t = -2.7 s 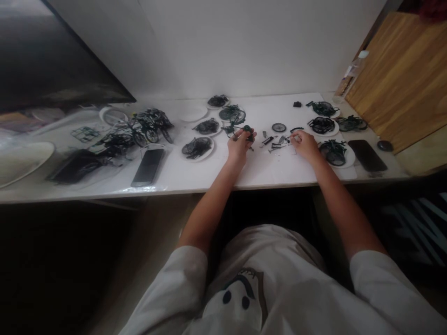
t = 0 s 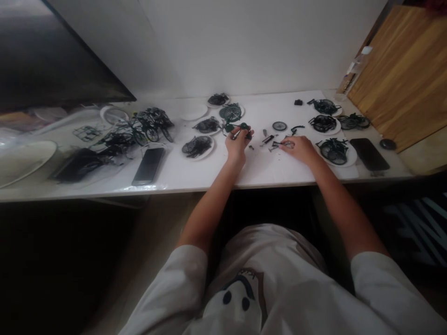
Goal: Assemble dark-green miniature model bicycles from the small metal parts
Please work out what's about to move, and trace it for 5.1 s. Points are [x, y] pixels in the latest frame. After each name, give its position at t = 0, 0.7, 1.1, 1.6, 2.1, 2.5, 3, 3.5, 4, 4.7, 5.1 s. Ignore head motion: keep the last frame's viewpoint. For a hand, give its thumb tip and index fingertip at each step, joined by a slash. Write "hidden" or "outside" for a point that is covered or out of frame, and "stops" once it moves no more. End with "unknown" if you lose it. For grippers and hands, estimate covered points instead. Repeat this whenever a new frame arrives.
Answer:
dark-green miniature bicycle, partly assembled: [237, 126] [237, 125] [237, 126] [239, 124] [240, 125] [242, 124] [243, 125] [243, 126] [248, 126] [258, 130] [261, 131]
small metal screwdriver: [279, 144] [289, 139] [289, 138] [282, 137] [281, 137] [281, 135] [282, 132] [281, 132] [283, 130] [280, 131] [278, 134]
left hand: [247, 128]/[240, 128] [248, 128]/[241, 128] [248, 129]/[241, 128] [249, 129]/[242, 126] [250, 129]/[244, 126] [253, 129]/[247, 126] [255, 130]/[248, 126] [253, 131]/[246, 129] [258, 134]/[253, 131] [268, 138]/[263, 134] [271, 141]/[267, 136]
right hand: [280, 147]/[281, 145] [286, 141]/[287, 140] [287, 141]/[285, 138] [283, 140]/[277, 136] [278, 140]/[277, 138] [281, 138]/[277, 137] [280, 139]/[278, 138] [278, 138]/[277, 138] [279, 136]/[278, 136] [280, 132]/[275, 134] [274, 131]/[272, 135]

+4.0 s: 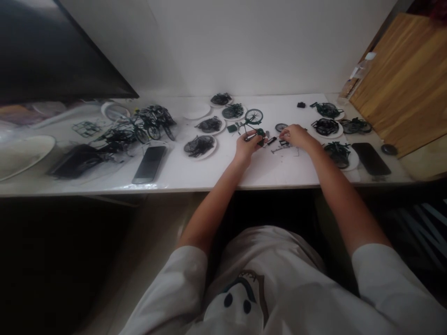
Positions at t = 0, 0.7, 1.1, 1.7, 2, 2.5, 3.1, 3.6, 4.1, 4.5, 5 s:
dark-green miniature bicycle, partly assembled: [251, 128] [261, 131] [265, 133] stops
small metal screwdriver: [285, 132] [283, 133] [281, 136] [279, 141] [279, 141] [277, 143] [280, 139] stops
left hand: [261, 135]/[256, 132] [271, 140]/[266, 136] [274, 143]/[270, 137] [276, 148]/[272, 138] [276, 149]/[273, 139] [275, 150]/[272, 139] [274, 149]/[273, 138] [275, 150]/[273, 139] [274, 149]/[272, 141] [274, 149]/[271, 142] [273, 146]/[269, 139]
right hand: [281, 138]/[280, 138] [282, 134]/[277, 136] [277, 133]/[275, 137] [278, 141]/[275, 144] [278, 142]/[274, 145] [275, 145]/[273, 145] [271, 145]/[274, 138] stops

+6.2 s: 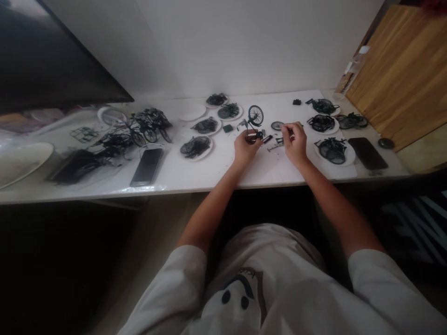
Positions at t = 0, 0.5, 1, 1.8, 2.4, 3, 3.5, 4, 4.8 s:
small metal screwdriver: [287, 131] [280, 136] [291, 126] [274, 138] stops
right hand: [284, 128]/[280, 130] [271, 136]/[274, 137] [293, 123]/[288, 121] [275, 138]/[268, 139] [278, 138]/[267, 140] [277, 138]/[265, 140] [269, 141]/[267, 138] [270, 138]/[275, 148] [269, 140]/[273, 144]

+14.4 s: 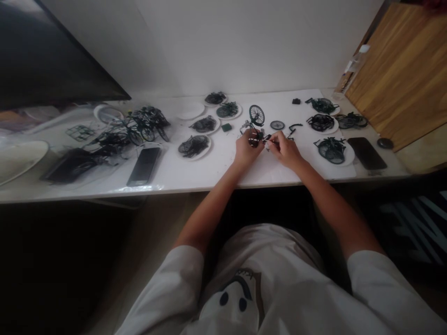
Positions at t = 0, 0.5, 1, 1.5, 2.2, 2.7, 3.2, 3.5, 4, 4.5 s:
small metal screwdriver: [270, 140] [270, 141] [270, 140] [276, 135] [277, 139] [276, 142] [275, 145] [274, 145] [292, 133] [295, 136]
left hand: [261, 142]/[259, 134] [260, 143]/[259, 135] [262, 142]/[259, 133] [268, 141]/[263, 133] [269, 140]/[261, 136] [268, 137]/[262, 136] [266, 135]/[263, 135] [265, 135]/[263, 133] [262, 131]/[258, 130] [262, 132]/[258, 131]
right hand: [268, 143]/[268, 141] [267, 144]/[268, 142] [267, 142]/[269, 143] [274, 136]/[271, 136] [270, 140]/[272, 142] [269, 142]/[271, 146] [267, 145]/[268, 147] [266, 145]/[267, 148] [288, 134]/[286, 134] [293, 139]/[290, 138]

